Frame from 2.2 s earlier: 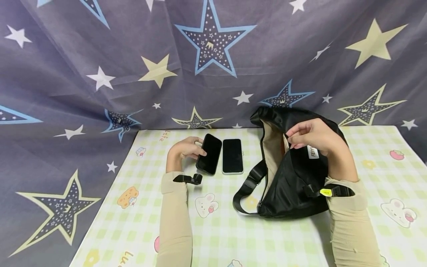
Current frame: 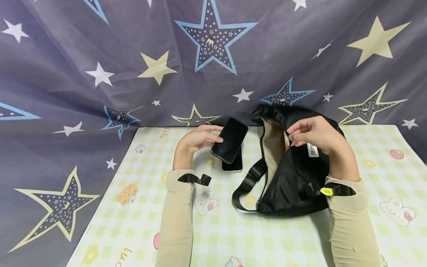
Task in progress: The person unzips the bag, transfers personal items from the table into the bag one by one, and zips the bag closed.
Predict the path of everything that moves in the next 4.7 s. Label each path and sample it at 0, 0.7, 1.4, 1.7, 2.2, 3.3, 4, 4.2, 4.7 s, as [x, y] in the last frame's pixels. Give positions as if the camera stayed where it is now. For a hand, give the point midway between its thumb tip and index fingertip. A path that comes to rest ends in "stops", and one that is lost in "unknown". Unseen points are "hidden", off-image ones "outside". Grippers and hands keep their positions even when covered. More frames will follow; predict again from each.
black smartphone: [230, 140] [251, 149] [260, 148] [270, 150] [281, 148] [285, 152] [282, 159] stops
left hand: [218, 135] [238, 142] [247, 140] [256, 142] [267, 145] [271, 157] [272, 158] [273, 159] [268, 155]
right hand: [283, 136] [286, 135] [289, 136] [292, 135] stops

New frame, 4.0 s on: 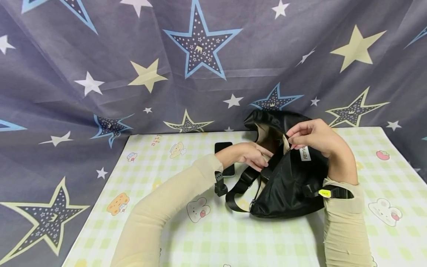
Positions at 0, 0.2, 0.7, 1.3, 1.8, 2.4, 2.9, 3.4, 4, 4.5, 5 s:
left hand: [264, 161] [264, 162] [260, 158] [267, 158] [269, 156] [266, 155] [254, 150] [239, 143] [224, 138] [220, 142] [221, 148]

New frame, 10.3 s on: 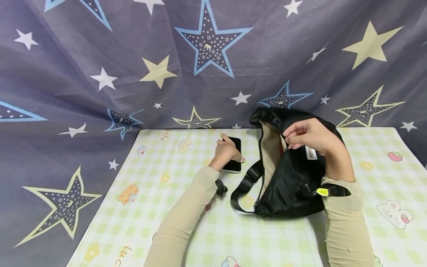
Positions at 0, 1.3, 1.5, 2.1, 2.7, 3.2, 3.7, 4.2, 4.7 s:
white-edged smartphone: [232, 154] [231, 153] [232, 153] [232, 152] [232, 152] [231, 147] [230, 145] [228, 142] [228, 141]
left hand: [229, 144] [224, 151] [224, 148] [222, 150] [223, 149] [220, 145] [216, 144] [213, 142] [212, 141]

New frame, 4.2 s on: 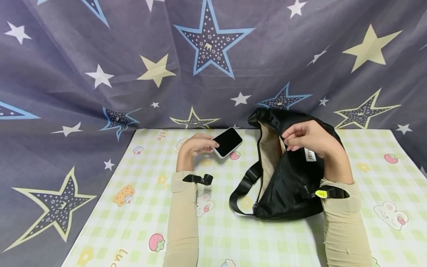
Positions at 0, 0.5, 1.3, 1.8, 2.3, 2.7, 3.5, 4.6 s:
white-edged smartphone: [227, 142] [227, 142] [225, 141] [224, 138] [226, 140] [233, 141] [247, 145] [262, 148]
left hand: [211, 143] [211, 142] [209, 140] [204, 137] [206, 136] [212, 137] [225, 139] [241, 142]

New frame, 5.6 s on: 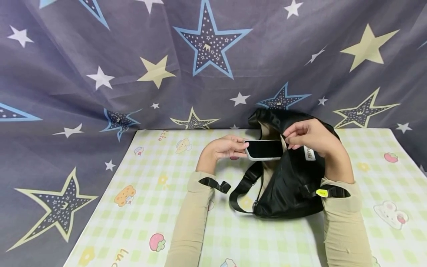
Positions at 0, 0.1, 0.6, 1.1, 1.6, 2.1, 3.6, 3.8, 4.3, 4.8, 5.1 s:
white-edged smartphone: [265, 150] [265, 149] [268, 152] [271, 148] [275, 147] [277, 146] [281, 146] [281, 145] [281, 145] hidden hidden
left hand: [244, 146] [244, 146] [247, 146] [251, 140] [261, 141] [267, 140] [269, 144] [265, 145] [251, 146] [253, 150] [253, 153]
right hand: [279, 138] [279, 138] [280, 137] [280, 138] [281, 138] [280, 138] [279, 138] [279, 138] [278, 139] [272, 138] [270, 140]

